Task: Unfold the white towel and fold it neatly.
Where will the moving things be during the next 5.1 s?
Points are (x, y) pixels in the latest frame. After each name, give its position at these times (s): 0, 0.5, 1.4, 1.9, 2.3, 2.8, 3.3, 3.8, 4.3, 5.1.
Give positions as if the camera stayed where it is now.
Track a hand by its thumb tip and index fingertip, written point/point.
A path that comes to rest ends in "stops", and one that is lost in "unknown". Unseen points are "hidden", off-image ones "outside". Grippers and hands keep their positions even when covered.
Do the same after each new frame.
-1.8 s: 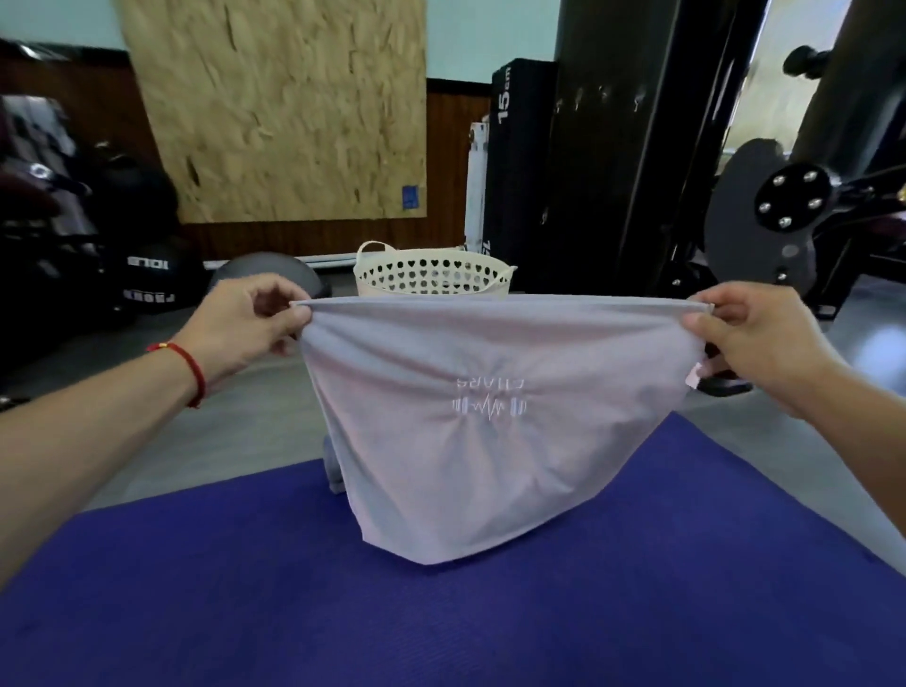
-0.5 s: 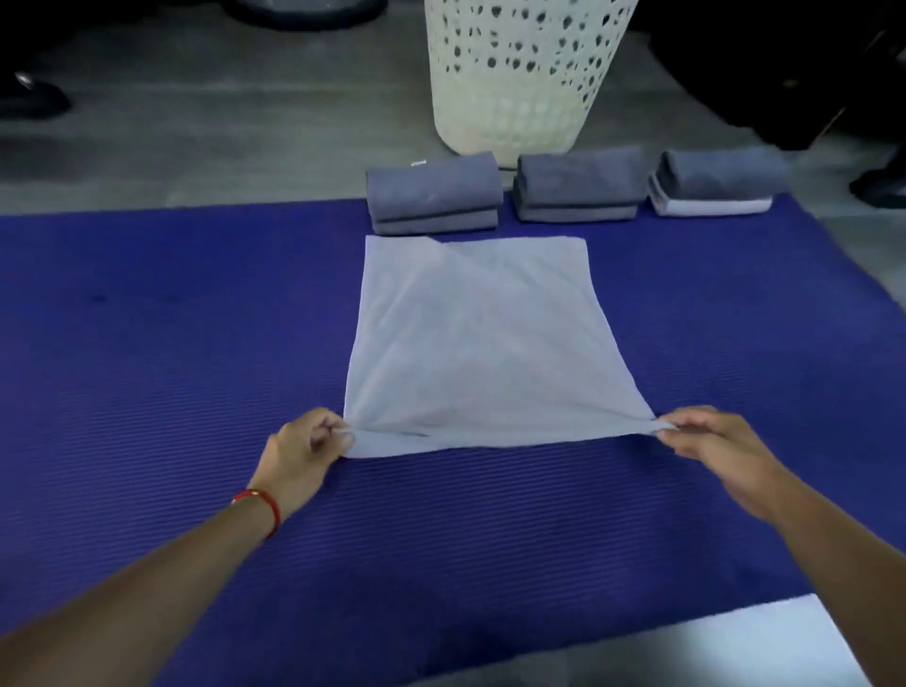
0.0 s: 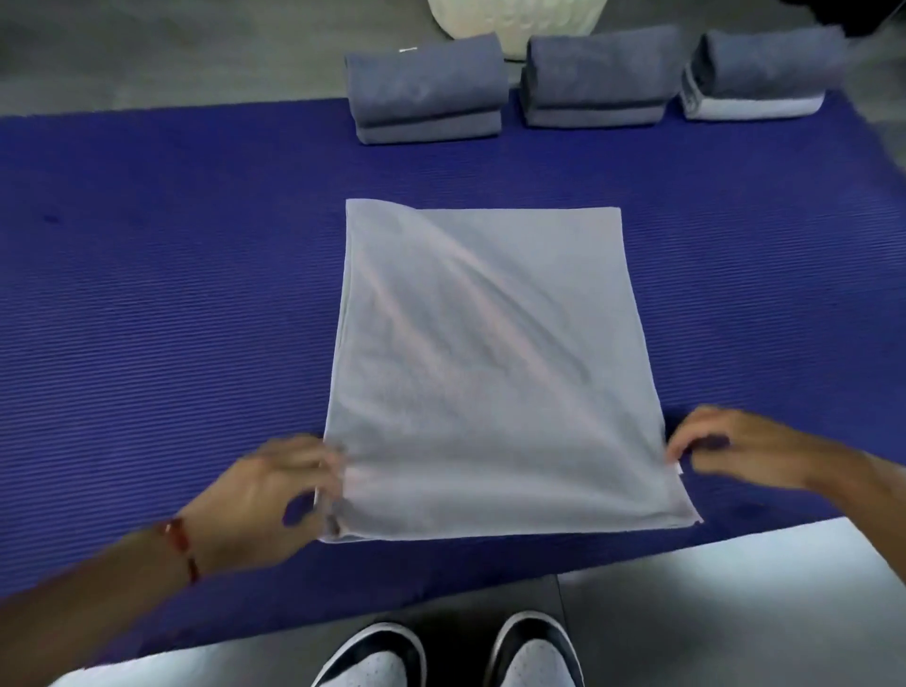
white towel: (495, 371) (499, 377) (497, 366) (493, 363) (491, 364) (489, 362) (487, 358) (492, 348) (494, 333) (497, 389)
left hand: (322, 504)/(339, 501) (364, 191)/(357, 227) (399, 295)/(389, 256) (420, 458)/(423, 404) (436, 476)/(438, 420) (453, 524)/(476, 492) (444, 508)/(476, 483) (368, 482)/(380, 468) (321, 362)/(335, 362) (347, 306)/(342, 325)
right hand: (691, 469)/(672, 471) (605, 214)/(623, 203) (541, 296)/(554, 259) (522, 447)/(531, 393) (569, 466)/(578, 409) (601, 524)/(557, 498) (594, 475)/(584, 468) (669, 451)/(661, 431) (679, 351)/(670, 356) (663, 327)/(667, 352)

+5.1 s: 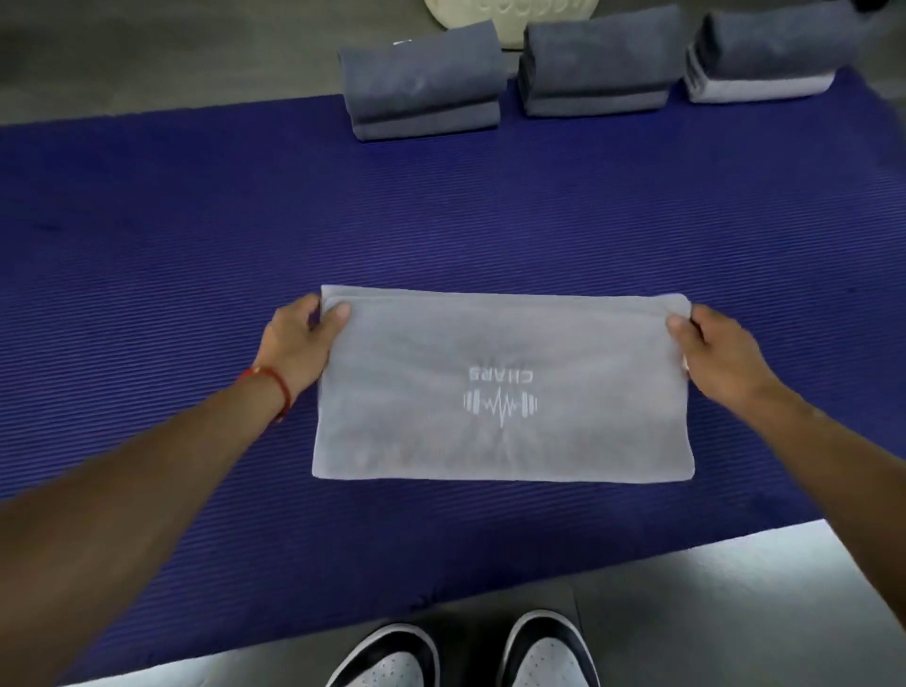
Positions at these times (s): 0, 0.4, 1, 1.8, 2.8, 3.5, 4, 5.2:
white towel: (503, 385) (501, 380) (495, 378) (425, 374) (407, 381) (413, 380) (519, 405) (494, 415)
left hand: (347, 305)/(342, 324) (344, 299)/(329, 309) (522, 425)/(543, 373) (474, 317)/(490, 327) (344, 373)/(322, 344) (412, 413)/(405, 365) (480, 510)/(502, 452) (419, 396)/(406, 417)
right hand: (672, 317)/(677, 343) (654, 305)/(667, 324) (637, 361)/(658, 384) (465, 346)/(463, 339) (454, 361)/(439, 334) (470, 307)/(471, 282) (611, 421)/(635, 389) (556, 377)/(574, 344)

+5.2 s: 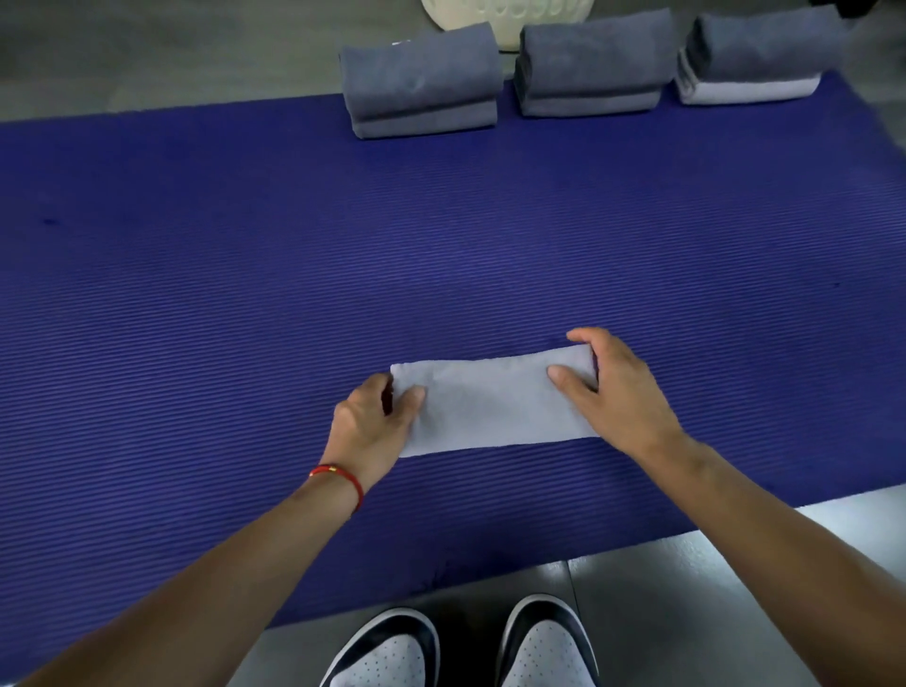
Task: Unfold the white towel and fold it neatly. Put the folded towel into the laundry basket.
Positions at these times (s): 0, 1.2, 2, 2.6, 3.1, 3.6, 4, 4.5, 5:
white towel: (493, 402) (370, 306) outside (222, 92) (242, 121) stops
left hand: (419, 385)/(406, 407) (271, 291)/(276, 292) outside (161, 66)/(166, 98) (231, 143)/(218, 104) (195, 145)/(212, 104) (165, 135)/(163, 100) (268, 184)/(230, 115) unknown
right hand: (553, 367)/(570, 335) (429, 265)/(425, 274) outside (270, 74)/(291, 39) (249, 157)/(253, 102) (318, 153)/(299, 93) (373, 146)/(368, 139) (352, 328)/(342, 231) unknown

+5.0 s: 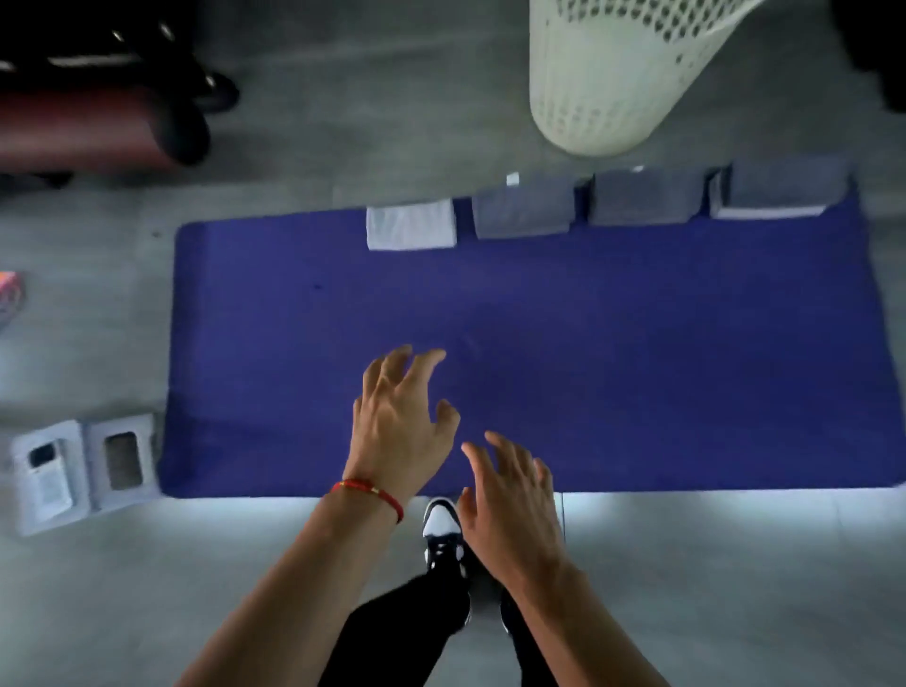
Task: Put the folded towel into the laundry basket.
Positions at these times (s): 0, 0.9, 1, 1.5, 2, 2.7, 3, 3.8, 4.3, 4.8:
stack of folded gray towels: (524, 210) (524, 210) (524, 210) (524, 210) (524, 210) (524, 210) (524, 210) (520, 181) outside (619, 22)
left hand: (443, 400)/(437, 350) outside outside outside outside (536, 58)/(557, 87) (526, 148)/(546, 166) (528, 108)/(545, 138) outside outside
right hand: (465, 516)/(472, 463) outside outside outside outside (502, 164)/(510, 180) (525, 216)/(535, 213) (519, 183)/(530, 195) outside (617, 29)/(636, 27)

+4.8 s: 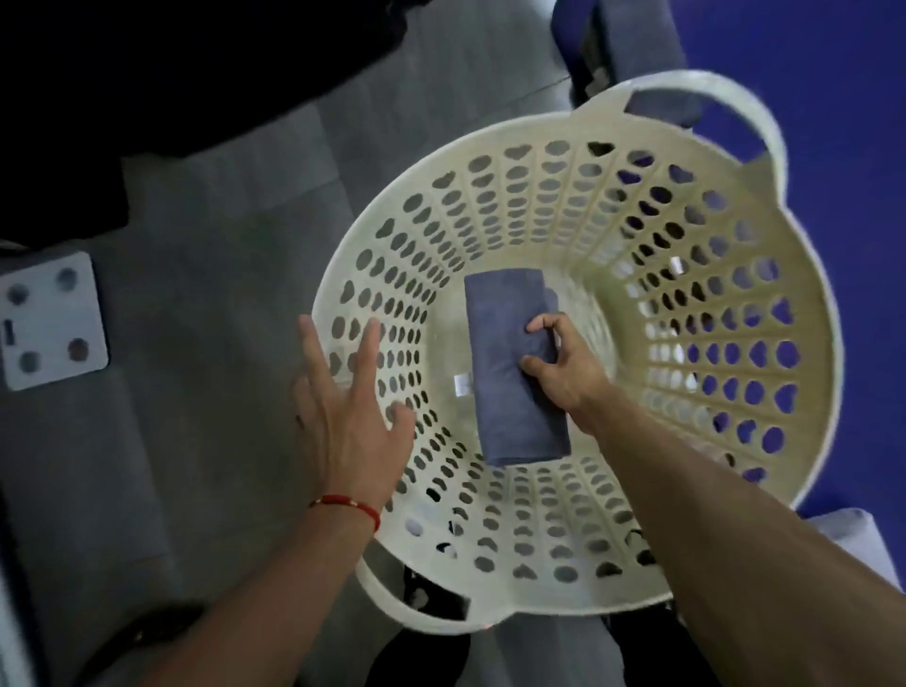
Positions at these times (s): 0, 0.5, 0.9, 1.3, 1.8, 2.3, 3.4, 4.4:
white towel: (861, 545) (861, 545) (861, 545) (861, 545) (861, 545) (876, 612) (580, 553) (554, 353)
stack of folded gray towels: (515, 365) (482, 358) (492, 347) stops
left hand: (397, 403)/(368, 318) (406, 407)/(380, 327) (412, 428)/(401, 332) outside (878, 593)/outside (876, 568)/outside (579, 480)/(529, 399) (427, 414)/(393, 348)
right hand: (526, 366)/(528, 334) (495, 359)/(502, 340) (541, 392)/(539, 365) outside (905, 617)/(858, 567) (884, 622)/(890, 578) (614, 561)/(653, 385) (547, 355)/(557, 313)

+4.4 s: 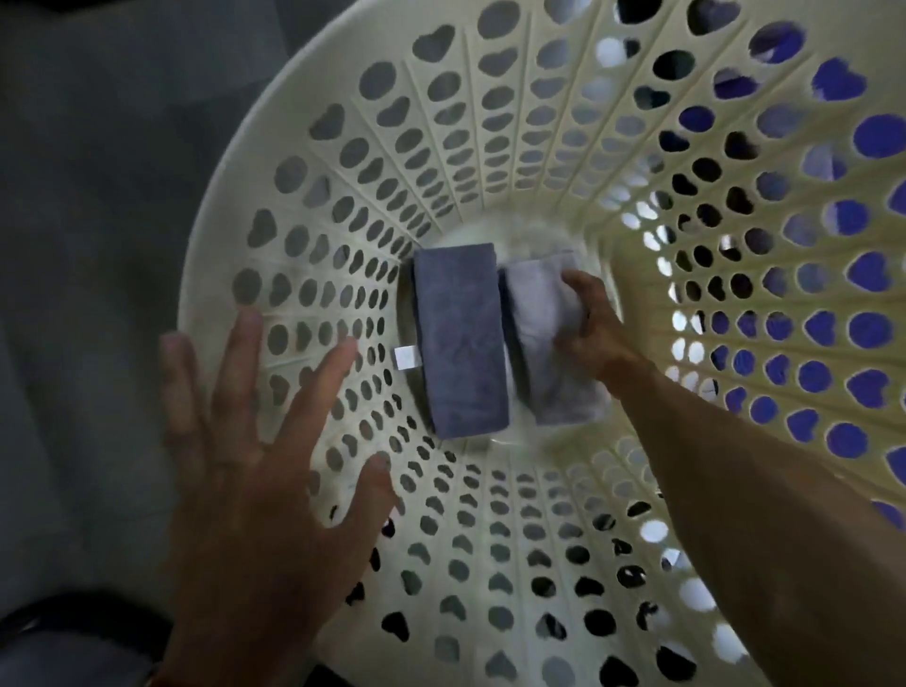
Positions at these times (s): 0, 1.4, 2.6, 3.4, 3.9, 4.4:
white towel: (552, 337) (552, 338) (647, 359) stops
stack of folded gray towels: (800, 215) (800, 215) (791, 216) (770, 209) outside (852, 489)
left hand: (374, 445)/(328, 335) (392, 471)/(368, 368) outside outside outside/(849, 243) (498, 381)/(417, 283)
right hand: (545, 341)/(561, 286) (556, 372)/(542, 313) (784, 242)/(790, 216) (768, 245)/(773, 201) outside (800, 453)/(835, 352)

